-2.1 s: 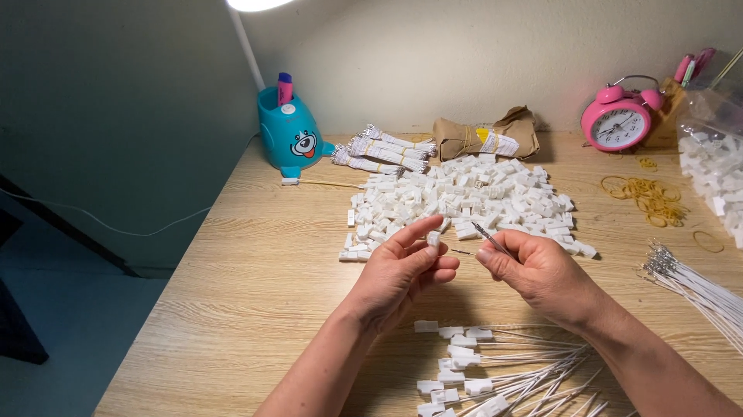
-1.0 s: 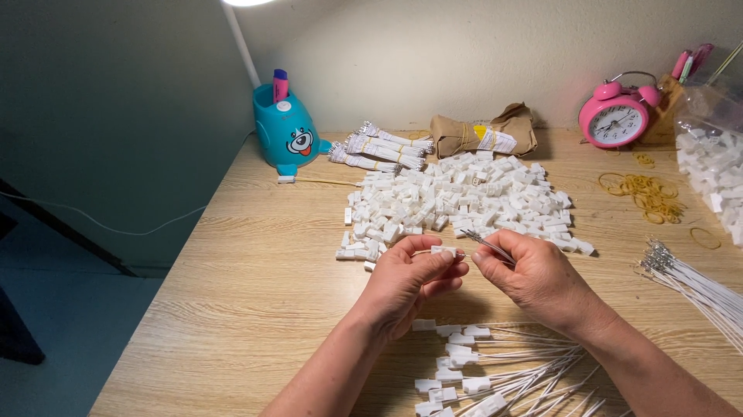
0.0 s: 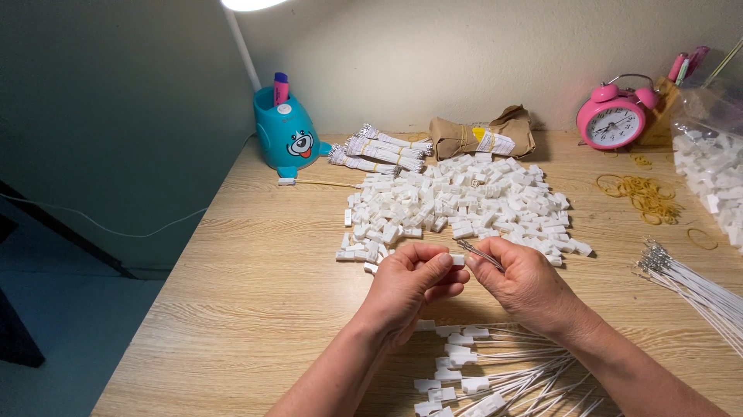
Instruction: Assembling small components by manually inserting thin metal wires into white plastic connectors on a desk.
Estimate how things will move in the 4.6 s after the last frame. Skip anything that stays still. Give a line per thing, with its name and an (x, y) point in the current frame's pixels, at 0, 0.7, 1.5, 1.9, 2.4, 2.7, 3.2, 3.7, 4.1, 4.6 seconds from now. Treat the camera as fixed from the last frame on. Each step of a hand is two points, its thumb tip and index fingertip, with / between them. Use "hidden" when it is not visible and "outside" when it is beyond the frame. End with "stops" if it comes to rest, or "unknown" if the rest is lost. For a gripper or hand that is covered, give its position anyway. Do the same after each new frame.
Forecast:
bunch of thin white wires with metal tips: (482, 255) (502, 219) (466, 273) (470, 265) (468, 265) (469, 264) (473, 246) (495, 243) (500, 237) (504, 238)
white plastic connector: (456, 259) (454, 313) stops
left hand: (450, 254)/(447, 253) (424, 303)/(428, 296) (403, 271)/(397, 266) (422, 275)/(424, 261) (448, 256)/(449, 252) (445, 255)/(448, 255) (443, 248)/(446, 254) (448, 259)/(451, 255) (447, 262)/(437, 247) (443, 262)/(446, 249)
right hand: (473, 262)/(471, 273) (498, 227)/(494, 249) (470, 276)/(473, 289) (477, 270)/(478, 282) (473, 271)/(474, 278) (472, 272)/(473, 279) (477, 249)/(475, 258) (475, 256)/(477, 258) (483, 253)/(485, 258) (483, 255)/(487, 257)

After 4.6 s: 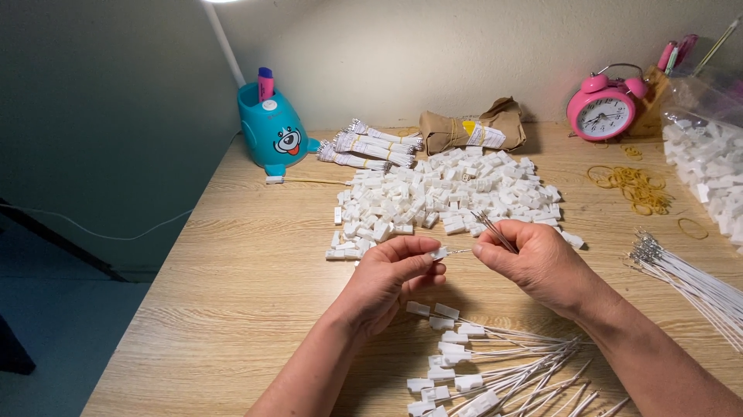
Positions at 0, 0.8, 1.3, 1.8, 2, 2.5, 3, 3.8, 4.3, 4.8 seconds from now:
bunch of thin white wires with metal tips: (496, 233) (492, 237) (486, 244) (478, 253) (475, 256) (488, 215) (472, 228) (456, 250) (467, 237) (481, 238)
white plastic connector: (438, 254) (440, 255) (444, 257) (445, 260) (448, 268) (451, 328) (444, 318) stops
left hand: (435, 259)/(438, 246) (434, 256)/(438, 245) (439, 259)/(442, 246) (438, 263)/(443, 250) (441, 270)/(446, 258) (438, 335)/(447, 325) (383, 279)/(385, 252) (436, 247)/(441, 244) (434, 248)/(443, 244) (434, 260)/(437, 246)
right hand: (476, 251)/(480, 252) (474, 257)/(474, 257) (467, 261)/(467, 263) (465, 265)/(470, 274) (463, 267)/(470, 280) (490, 224)/(486, 246) (478, 236)/(477, 247) (463, 257)/(460, 264) (466, 251)/(468, 253) (474, 260)/(473, 263)

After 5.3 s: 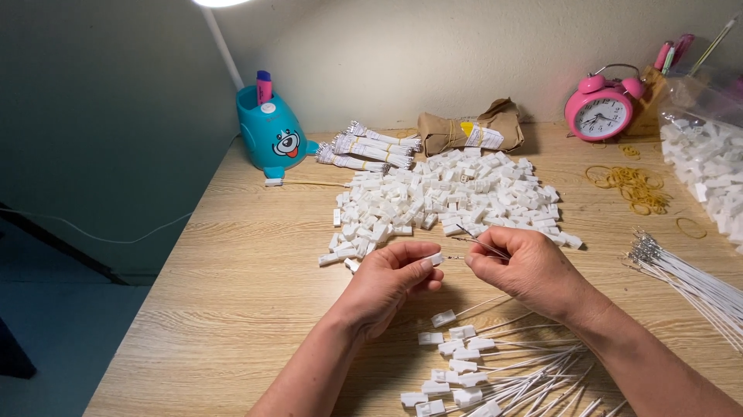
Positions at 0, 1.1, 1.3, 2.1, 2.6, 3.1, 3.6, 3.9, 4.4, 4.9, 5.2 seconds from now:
bunch of thin white wires with metal tips: (482, 242) (480, 250) (479, 250) (472, 258) (475, 239) (476, 224) (459, 245) (455, 255) (457, 255) (471, 244) (473, 243)
white plastic connector: (434, 259) (436, 261) (439, 262) (442, 264) (450, 287) (442, 313) stops
white plastic connector: hidden hidden hidden hidden hidden hidden (397, 249) (404, 249) (416, 249) (427, 248) (427, 248)
left hand: (433, 263)/(438, 248) (432, 262)/(437, 249) (433, 263)/(439, 250) (437, 264)/(440, 253) (449, 287)/(453, 280) (334, 266)/(363, 260) (397, 256)/(400, 255) (438, 251)/(443, 247) (439, 251)/(445, 253) (423, 249)/(422, 237) (425, 252)/(420, 238)
right hand: (470, 263)/(471, 266) (469, 266)/(469, 264) (468, 267)/(466, 263) (464, 268)/(460, 269) (478, 247)/(464, 255) (483, 237)/(487, 249) (464, 254)/(470, 265) (459, 262)/(467, 275) (463, 257)/(463, 262) (464, 255)/(464, 262) (468, 251)/(469, 261)

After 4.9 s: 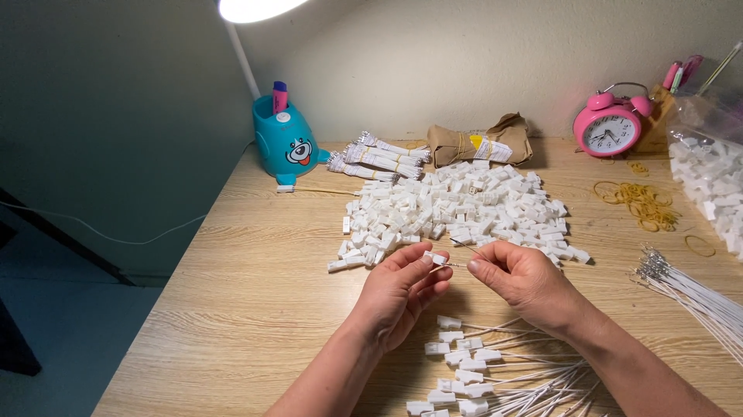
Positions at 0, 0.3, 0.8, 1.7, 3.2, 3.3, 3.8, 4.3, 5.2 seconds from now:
bunch of thin white wires with metal tips: (478, 255) (480, 254) (483, 257) (478, 263) (470, 247) (469, 242) (474, 261) stops
white plastic connector: (435, 258) (435, 258) (441, 262) (447, 270) (480, 313) stops
left hand: (432, 258)/(430, 247) (434, 261)/(428, 248) (438, 265)/(431, 254) (445, 272)/(438, 261) (383, 242)/(388, 241) (397, 241)/(401, 235) (432, 257)/(440, 250) stops
right hand: (471, 266)/(471, 272) (475, 262)/(477, 272) (474, 263)/(476, 272) (467, 269)/(472, 286) (475, 254)/(470, 259) (477, 250)/(474, 252) (473, 265)/(471, 264) stops

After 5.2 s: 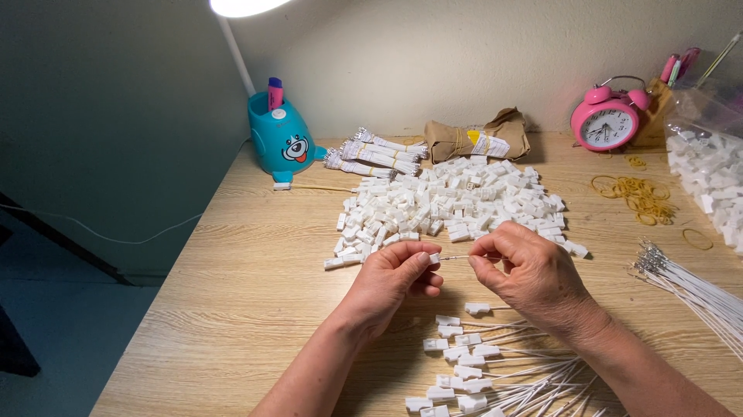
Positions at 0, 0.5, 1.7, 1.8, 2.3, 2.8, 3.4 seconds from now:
bunch of thin white wires with metal tips: (474, 257) (468, 260) (473, 258) (472, 259) (469, 264) (462, 269) hidden
white plastic connector: (433, 258) (436, 261) (433, 260) (435, 260) (440, 263) (444, 267) (449, 315)
left hand: (427, 254)/(438, 248) (429, 256)/(437, 250) (424, 253)/(434, 247) (427, 255)/(436, 249) (432, 257)/(441, 251) (436, 262)/(440, 258) (453, 296)/(449, 301)
right hand: (472, 257)/(472, 257) (468, 259)/(468, 260) (471, 256)/(479, 265) (471, 258)/(478, 265) (464, 263)/(472, 270) (462, 269)/(465, 277) (483, 280)/(475, 280)

